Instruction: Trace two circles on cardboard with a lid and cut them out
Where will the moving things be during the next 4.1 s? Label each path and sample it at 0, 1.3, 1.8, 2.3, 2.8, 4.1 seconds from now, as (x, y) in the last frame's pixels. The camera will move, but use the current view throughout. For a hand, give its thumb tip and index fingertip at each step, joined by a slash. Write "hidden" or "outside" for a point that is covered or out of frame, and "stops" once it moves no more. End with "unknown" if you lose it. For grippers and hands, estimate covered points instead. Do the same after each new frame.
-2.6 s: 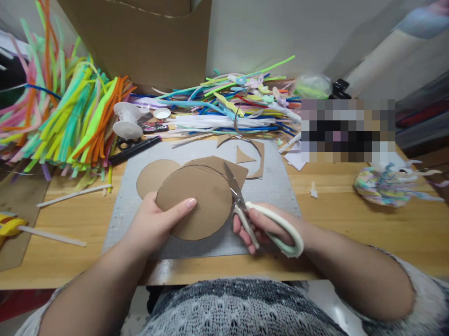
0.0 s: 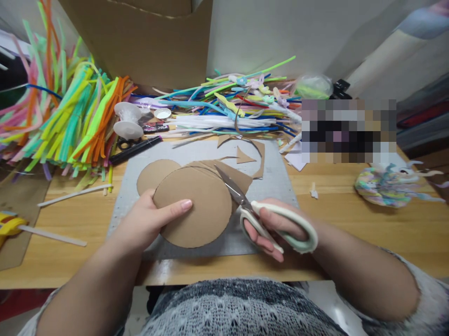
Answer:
cardboard circle: (192, 206) (197, 216) (198, 214) (197, 212) (196, 215) (193, 219)
white-handled scissors: (249, 208) (253, 215) (249, 214) (249, 216) (250, 217) (249, 221)
cardboard offcut with round hole: (237, 178) (241, 188) (244, 189) (244, 189) (244, 190) (244, 194)
left hand: (190, 202)/(189, 186) (192, 210)/(196, 195) (193, 210)/(196, 195) (193, 209)/(197, 193) (193, 210)/(197, 194) (188, 214)/(193, 196)
right hand: (258, 209)/(255, 240) (254, 228)/(260, 238) (255, 231)/(251, 241) (250, 235)/(251, 242) (252, 237)/(254, 242) (253, 239)/(261, 249)

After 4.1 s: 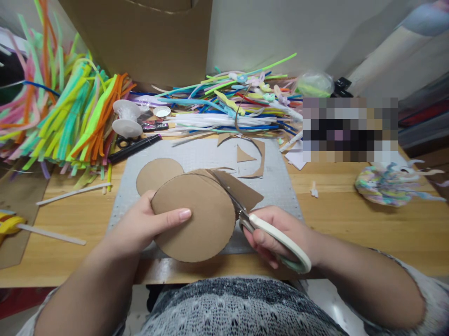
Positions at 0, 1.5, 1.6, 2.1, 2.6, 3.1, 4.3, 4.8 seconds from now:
cardboard circle: (193, 217) (191, 194) (191, 194) (191, 193) (192, 195) (192, 196) (196, 203) (197, 203)
white-handled scissors: (249, 220) (249, 207) (249, 208) stops
cardboard offcut with round hole: (244, 193) (242, 185) (242, 185) (242, 184) (242, 186) (243, 186) (211, 164) (201, 162)
left hand: (188, 213)/(192, 195) (189, 196)/(181, 172) (189, 196)/(183, 172) (192, 194)/(186, 172) (189, 197)/(186, 174) (189, 197)/(185, 173) (193, 202)/(194, 185) (195, 204)/(195, 188)
right hand: (253, 238)/(260, 248) (250, 214)/(241, 234) (250, 217)/(241, 235) (251, 221)/(240, 234) (243, 224)/(242, 235) (242, 224)/(245, 238) (258, 225)/(244, 234) (255, 227)/(244, 236)

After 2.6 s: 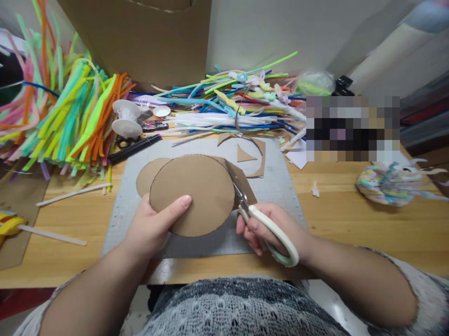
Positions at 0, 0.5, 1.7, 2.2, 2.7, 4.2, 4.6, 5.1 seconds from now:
cardboard circle: (192, 195) (192, 196) (196, 204) (198, 204) (198, 205) (197, 200) (198, 203) (196, 204)
cardboard offcut with round hole: (243, 186) (243, 187) (211, 164) (200, 162) (200, 162) (207, 151) (210, 149) (214, 148)
left hand: (190, 197)/(186, 174) (189, 197)/(185, 173) (193, 202)/(194, 185) (196, 205)/(195, 189) (197, 204)/(197, 187) (198, 198)/(198, 187) (199, 201)/(199, 189) (198, 200)/(196, 188)
right hand: (244, 224)/(242, 235) (243, 225)/(246, 238) (259, 225)/(245, 235) (256, 228)/(245, 237) (257, 229)/(250, 239) (253, 227)/(244, 237) (254, 232)/(248, 240) (250, 231)/(252, 242)

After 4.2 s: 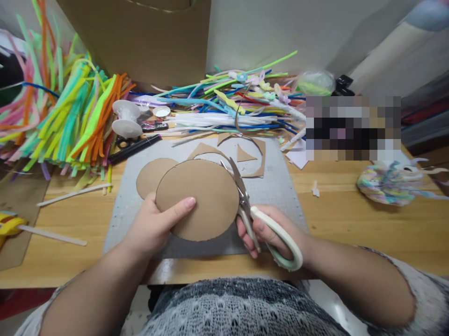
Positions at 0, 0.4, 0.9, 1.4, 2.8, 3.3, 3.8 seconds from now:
cardboard circle: (197, 200) (199, 203) (197, 204) (193, 205) (146, 146) (154, 180) (154, 180)
white-handled scissors: (250, 211) (251, 213) (251, 215) (251, 218) (273, 154) (271, 157) (270, 155)
cardboard offcut with round hole: (207, 151) (210, 149) (214, 148) (224, 150) (221, 182) (221, 182) (228, 188)
left hand: (198, 198)/(198, 188) (200, 201)/(200, 189) (198, 200)/(196, 188) (191, 200)/(189, 185) (144, 162)/(133, 149) (135, 172)/(120, 159) (232, 170)/(239, 143)
right hand: (253, 227)/(244, 237) (255, 232)/(248, 240) (250, 231)/(252, 242) (250, 233)/(253, 243) (260, 166)/(264, 164) (263, 164)/(265, 164) (266, 161)/(267, 166)

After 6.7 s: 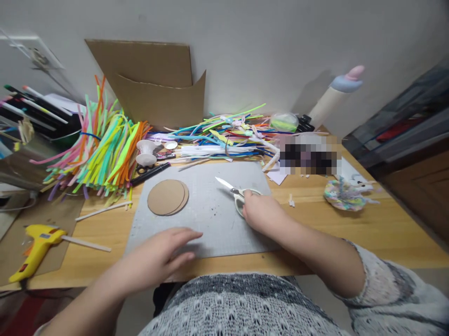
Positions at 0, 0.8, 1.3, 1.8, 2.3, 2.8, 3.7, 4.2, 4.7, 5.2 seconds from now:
cardboard circle: (166, 197) (166, 197) (166, 197) (166, 197) (166, 197) (169, 197) (211, 220) (210, 216) stops
cardboard circle: (186, 196) (186, 196) (186, 196) (186, 196) (186, 196) (185, 196) (226, 220) hidden hidden hidden
white-handled scissors: (237, 194) (246, 187) stops
white paper strip: hidden (189, 151) (189, 151) (200, 150) (203, 122) (208, 154) (225, 187) (232, 204) (219, 207) (223, 209)
white pipe cleaners: (207, 151) (207, 151) (207, 151) (206, 161) (212, 138) (208, 153) stops
left hand: (192, 256)/(203, 238) (210, 229)/(216, 227) (210, 228)/(215, 227) (210, 229)/(215, 226) (204, 223)/(211, 221) (179, 215)/(165, 180) (219, 243)/(219, 204) (217, 244)/(211, 197) (185, 204)/(185, 193) (205, 222)/(199, 200)
right hand: (247, 204)/(247, 200) (193, 145)/(186, 147) (206, 141)/(198, 136) (215, 152)/(214, 149) (217, 112)/(214, 111) (223, 163)/(220, 149) (233, 201)/(234, 185) (230, 204)/(230, 190) (234, 219)/(224, 203) (234, 222)/(228, 207)

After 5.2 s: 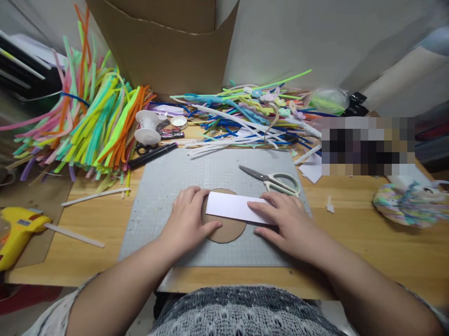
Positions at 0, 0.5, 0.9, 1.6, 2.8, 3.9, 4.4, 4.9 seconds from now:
cardboard circle: (224, 217) (224, 216) (223, 219) (219, 219) (221, 221) (222, 225) (226, 240) (225, 250)
white paper strip: (242, 208) (243, 206) (243, 207) (243, 211) (244, 212) (244, 218) (256, 242) (256, 249)
left hand: (219, 221)/(212, 193) (209, 207)/(209, 187) (208, 202)/(206, 188) (214, 201)/(214, 195) (213, 202)/(218, 197) (216, 204)/(220, 195) (227, 217)/(233, 209) (230, 229)/(229, 229)
right hand: (256, 225)/(248, 206) (242, 217)/(231, 207) (244, 220)/(233, 209) (247, 223)/(237, 213) unknown

